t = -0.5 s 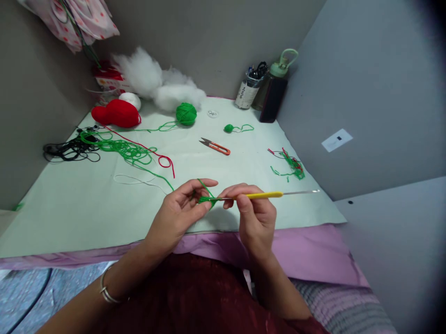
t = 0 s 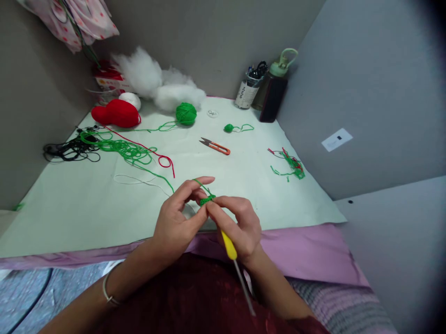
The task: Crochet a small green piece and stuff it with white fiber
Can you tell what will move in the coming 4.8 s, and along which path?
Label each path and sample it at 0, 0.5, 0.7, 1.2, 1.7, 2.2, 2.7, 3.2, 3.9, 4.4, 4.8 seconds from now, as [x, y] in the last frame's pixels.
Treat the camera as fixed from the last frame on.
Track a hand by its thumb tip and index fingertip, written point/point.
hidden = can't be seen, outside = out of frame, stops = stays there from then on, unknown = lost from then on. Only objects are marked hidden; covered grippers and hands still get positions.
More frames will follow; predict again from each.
yellow-handled crochet hook: [229, 246] [258, 201] [260, 199] [258, 197] [265, 192] [237, 243] [256, 209] [256, 196] [266, 204] [263, 226] [237, 244]
small green crochet piece in progress: [208, 200] [213, 206] [214, 208] [216, 208] [211, 206] [211, 202] [214, 204] [213, 204] [207, 201] [205, 199] [209, 198]
right hand: [213, 214]/[202, 208] [232, 195]/[221, 196] [237, 196]/[225, 198] [235, 193]/[224, 195] [243, 192]/[230, 197] [218, 211]/[208, 206] [227, 201]/[217, 196] [234, 192]/[225, 191] [237, 201]/[225, 201] [228, 214]/[216, 209] [215, 212]/[204, 205]

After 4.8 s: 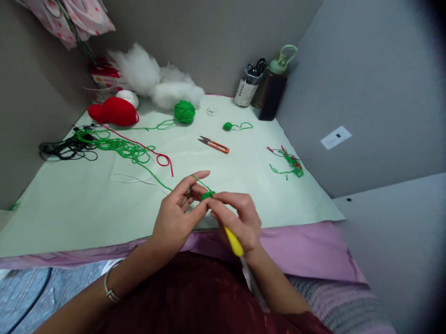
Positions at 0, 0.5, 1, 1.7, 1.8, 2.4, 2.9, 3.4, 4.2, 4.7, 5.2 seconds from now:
yellow-handled crochet hook: [235, 242] [264, 196] [256, 190] [250, 185] [250, 186] [252, 189] [246, 194] [249, 184] [250, 230] [252, 200] [255, 195]
small green crochet piece in progress: [207, 197] [210, 200] [212, 206] [204, 205] [208, 205] [210, 200] [210, 205] [203, 202] [197, 199] [203, 205] [196, 200]
left hand: [215, 199]/[210, 175] [217, 195]/[219, 178] [215, 200]/[220, 181] [207, 200]/[216, 181] [214, 201]/[217, 178] [208, 194]/[214, 177] [212, 202]/[205, 165] [206, 195]/[206, 170] [205, 200]/[200, 175] [207, 197]/[208, 174] [202, 192]/[205, 178]
right hand: [213, 210]/[202, 203] [239, 190]/[228, 192] [235, 192]/[224, 194] [242, 183]/[235, 189] [238, 185]/[229, 186] [232, 185]/[220, 185] [219, 194]/[212, 192] [234, 181]/[222, 190] [214, 210]/[197, 207] [225, 194]/[212, 197] [228, 191]/[217, 192]

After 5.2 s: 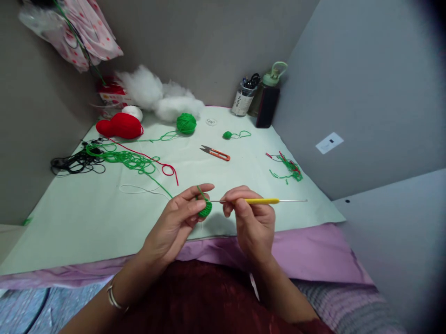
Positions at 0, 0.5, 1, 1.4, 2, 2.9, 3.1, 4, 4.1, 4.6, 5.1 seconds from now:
yellow-handled crochet hook: [260, 201] [251, 193] [256, 207] [230, 252] [253, 201] [255, 199] [253, 201] [254, 194] [257, 198] [268, 213] [241, 239]
small green crochet piece in progress: [206, 209] [210, 211] [205, 210] [214, 208] [211, 217] [216, 218] [218, 219] [208, 213] [207, 212] [204, 209] [208, 216]
left hand: [210, 201]/[212, 187] [215, 213]/[215, 189] [208, 211]/[216, 191] [212, 207]/[212, 184] [219, 215]/[220, 188] [217, 210]/[225, 194] [219, 215]/[220, 185] [215, 215]/[213, 181] [215, 214]/[212, 183] [211, 204]/[213, 184] [213, 204]/[219, 188]
right hand: [235, 199]/[225, 200] [235, 191]/[226, 198] [227, 207]/[218, 211] [213, 216]/[198, 216] [233, 201]/[225, 205] [236, 198]/[225, 201] [233, 200]/[223, 203] [238, 194]/[229, 202] [237, 199]/[228, 205] [240, 207]/[228, 205] [220, 213]/[211, 209]

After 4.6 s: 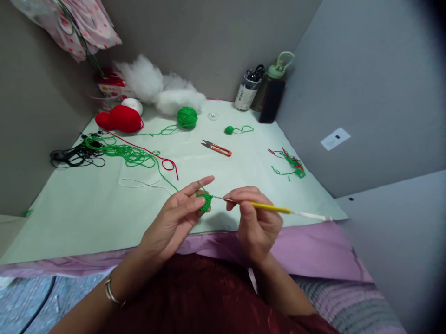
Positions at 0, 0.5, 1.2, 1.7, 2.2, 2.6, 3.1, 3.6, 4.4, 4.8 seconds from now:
yellow-handled crochet hook: [270, 208] [241, 234] [256, 192] [254, 229] [243, 245] [255, 197] [252, 197] [257, 196] [263, 204] [255, 235]
small green crochet piece in progress: [204, 203] [208, 210] [209, 205] [207, 203] [210, 211] [213, 208] [214, 211] [217, 210] [209, 208] [208, 205]
left hand: [210, 198]/[213, 179] [213, 199]/[220, 183] [216, 204]/[215, 184] [213, 203]/[216, 187] [213, 200]/[215, 180] [219, 207]/[220, 182] [219, 211]/[215, 174] [215, 205]/[215, 180] [212, 209]/[215, 185] [210, 206]/[216, 183]
right hand: [241, 202]/[228, 200] [220, 208]/[210, 203] [237, 191]/[226, 196] [223, 214]/[211, 210] [217, 215]/[207, 212] [233, 196]/[224, 198] [230, 198]/[222, 198] [237, 195]/[233, 197] [234, 205]/[225, 208] [220, 216]/[210, 215]

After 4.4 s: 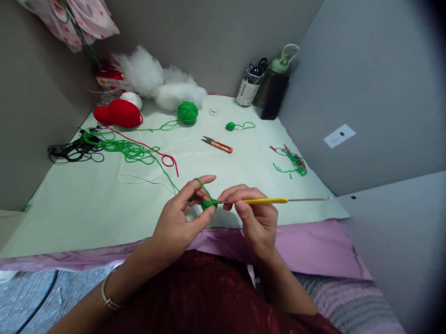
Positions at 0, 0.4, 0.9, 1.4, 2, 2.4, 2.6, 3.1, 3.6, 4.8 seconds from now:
yellow-handled crochet hook: [265, 201] [256, 232] [269, 202] [255, 196] [244, 188] [244, 189] [231, 230] [255, 192] [253, 187] [262, 190]
left hand: [212, 206]/[216, 181] [211, 202]/[217, 179] [216, 201]/[219, 176] [218, 204]/[221, 178] [214, 187]/[217, 176] [210, 181]/[213, 170] [211, 188]/[208, 169] [213, 196]/[216, 181] [220, 205]/[219, 180] [211, 198]/[214, 183]
right hand: [235, 202]/[226, 204] [221, 213]/[210, 212] [242, 197]/[232, 198] [230, 194]/[223, 195] [222, 186]/[215, 189] [217, 189]/[206, 187] [211, 200]/[197, 188] [231, 190]/[222, 194] [228, 187]/[221, 188] [241, 188]/[228, 194]

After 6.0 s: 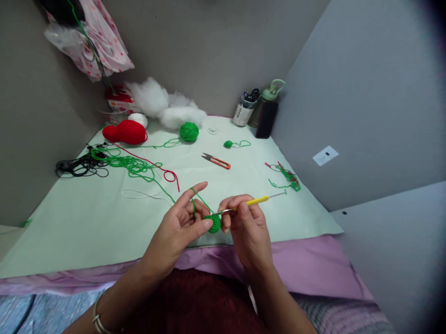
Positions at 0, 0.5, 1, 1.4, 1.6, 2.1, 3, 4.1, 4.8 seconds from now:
yellow-handled crochet hook: [253, 202] [260, 231] [271, 225] [255, 219] [254, 205] [251, 211] [250, 203] [256, 213] [262, 215]
left hand: [215, 217]/[207, 184] [211, 216]/[203, 185] [214, 215]/[214, 190] [219, 218]/[211, 188] [216, 219]/[218, 193] [219, 221]/[213, 188] [218, 221]/[205, 185] [216, 221]/[213, 191] [214, 221]/[213, 194]
right hand: [241, 200]/[230, 207] [230, 225]/[216, 220] [245, 218]/[233, 219] [230, 215]/[221, 217] [241, 203]/[234, 209] [232, 211]/[222, 214] [237, 204]/[230, 211] [235, 212]/[226, 214] [239, 215]/[229, 218]

